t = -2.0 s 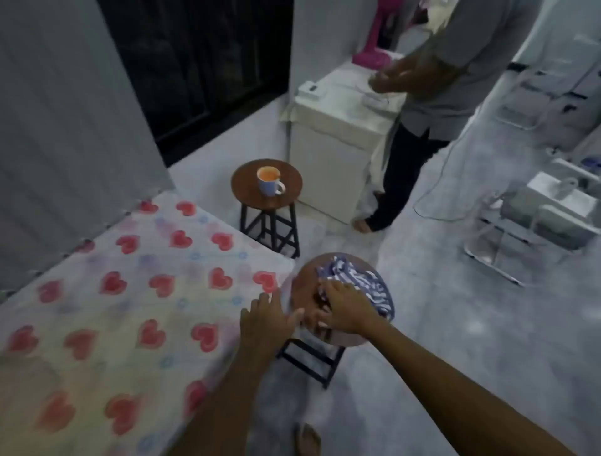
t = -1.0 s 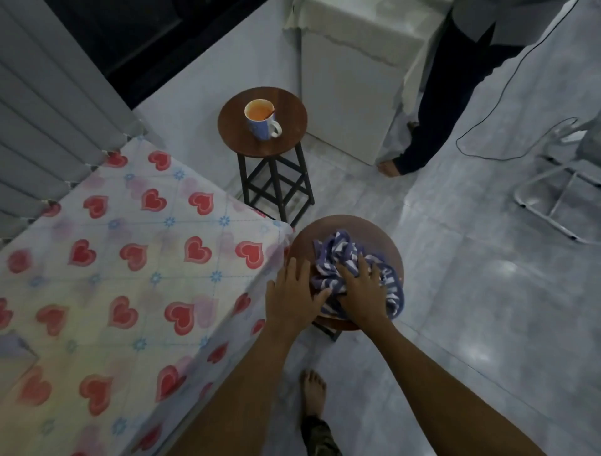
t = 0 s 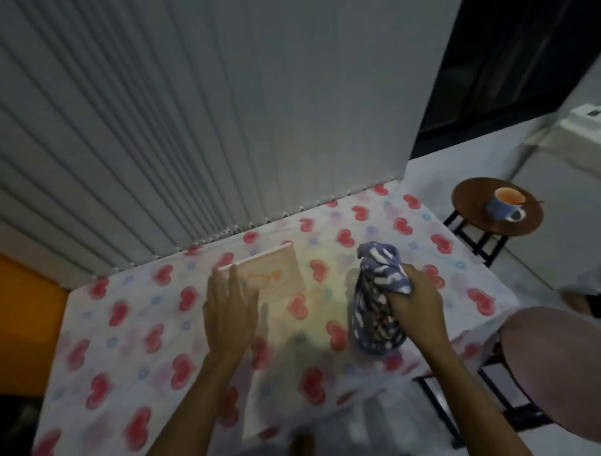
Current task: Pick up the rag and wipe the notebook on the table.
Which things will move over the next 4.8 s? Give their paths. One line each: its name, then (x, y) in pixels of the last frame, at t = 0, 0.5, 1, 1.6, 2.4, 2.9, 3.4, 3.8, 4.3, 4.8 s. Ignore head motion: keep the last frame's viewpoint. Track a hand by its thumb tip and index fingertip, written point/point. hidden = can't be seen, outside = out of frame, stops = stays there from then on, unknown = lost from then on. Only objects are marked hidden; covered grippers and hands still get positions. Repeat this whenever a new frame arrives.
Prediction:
blue and white striped rag: (378, 293) (322, 308) (326, 314) (320, 221) (318, 242) (313, 246) (308, 250) (311, 240) (306, 260) (293, 248)
cream spiral notebook: (266, 276) (268, 282) (268, 282) (280, 248) (296, 271) (294, 277) (291, 283) (291, 278) (281, 279) (276, 275)
left hand: (255, 291)/(233, 272) (221, 272)/(220, 258) (216, 266)/(225, 266) (234, 233)/(245, 234) (253, 259)/(265, 259) unknown
right hand: (387, 280)/(387, 285) (328, 305)/(327, 304) (330, 332)/(330, 314) (330, 222)/(331, 209) (315, 248)/(317, 242) unknown

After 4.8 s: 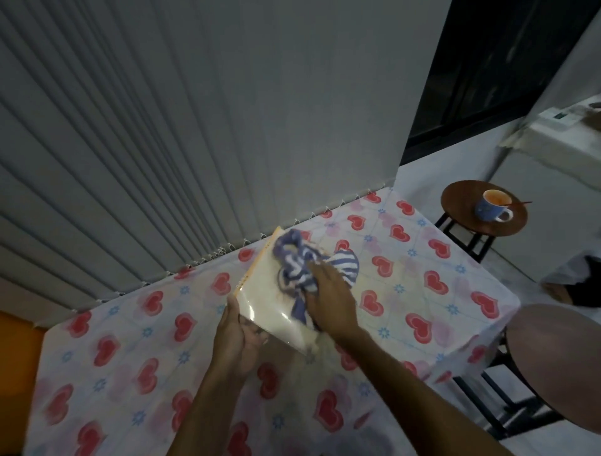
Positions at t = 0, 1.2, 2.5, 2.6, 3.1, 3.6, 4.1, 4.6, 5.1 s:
blue and white striped rag: (303, 268) (310, 278) (307, 273) (304, 282) (295, 256) (282, 253) (278, 257) (300, 283) (348, 308)
cream spiral notebook: (277, 293) (281, 300) (278, 294) (278, 299) (283, 300) (274, 299) (261, 290) (259, 291) (278, 304)
left hand: (234, 295)/(256, 288) (232, 303)/(254, 294) (233, 296)/(252, 290) (234, 296)/(252, 292) (242, 287)/(260, 281) (226, 289)/(246, 281) (207, 292)/(229, 284) (204, 293)/(220, 285) (227, 289)/(239, 291)
right hand: (302, 282)/(306, 264) (309, 293)/(317, 273) (320, 254)/(313, 248) (312, 274)/(308, 266) (298, 256)/(297, 249) (287, 247)/(288, 250) (279, 248)/(280, 247) (311, 286)/(308, 281) (359, 295)/(352, 292)

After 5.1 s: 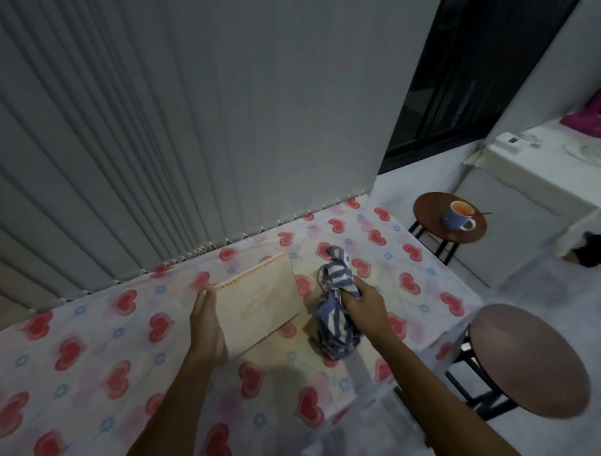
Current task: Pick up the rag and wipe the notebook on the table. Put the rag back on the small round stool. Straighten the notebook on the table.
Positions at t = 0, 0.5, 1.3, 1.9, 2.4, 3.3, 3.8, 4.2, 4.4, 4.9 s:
blue and white striped rag: (336, 303) (343, 305) (335, 309) (435, 300) (574, 324) (538, 359) (537, 350) (537, 350) (537, 350) hidden
cream spiral notebook: (258, 304) (264, 316) (264, 318) (246, 325) (246, 325) (246, 325) (246, 325) (246, 325) (246, 325) (261, 323)
left hand: (213, 285)/(224, 288) (225, 304)/(230, 305) (230, 310)/(234, 310) (434, 314)/(418, 266) (579, 356)/(555, 308) (503, 359)/(467, 321) (487, 336)/(453, 302) (358, 323)/(311, 310) (290, 345)/(240, 350) (244, 332)/(225, 318)
right hand: (345, 291)/(337, 289) (351, 291)/(343, 289) (343, 298)/(334, 293) (450, 292)/(444, 292) (590, 322)/(584, 319) (529, 390)/(532, 357) (503, 338)/(511, 316) (372, 305)/(372, 275) (327, 304)/(330, 275) (293, 312)/(293, 301)

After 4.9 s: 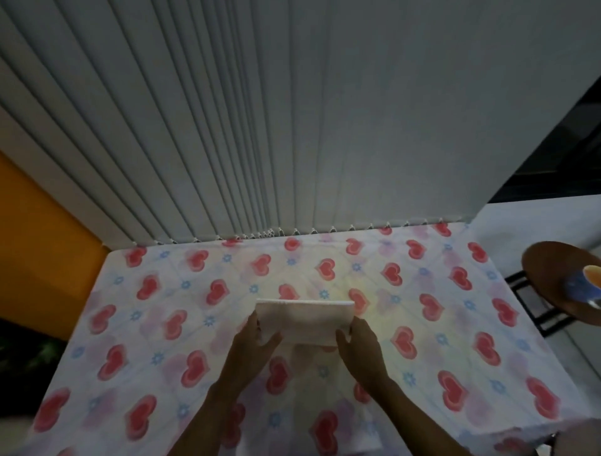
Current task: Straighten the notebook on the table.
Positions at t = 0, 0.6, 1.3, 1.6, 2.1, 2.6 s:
cream spiral notebook: (304, 322) (304, 310) (298, 244) (297, 249) stops
left hand: (283, 332)/(271, 311) (274, 316)/(249, 280) (282, 241)/(266, 226) (289, 239)/(268, 231) (288, 239)/(268, 234) (285, 243)/(267, 232)
right hand: (337, 331)/(341, 319) (317, 311)/(333, 286) (321, 233)/(329, 217) (320, 236)/(331, 220) (316, 237)/(329, 224) (319, 243)/(332, 223)

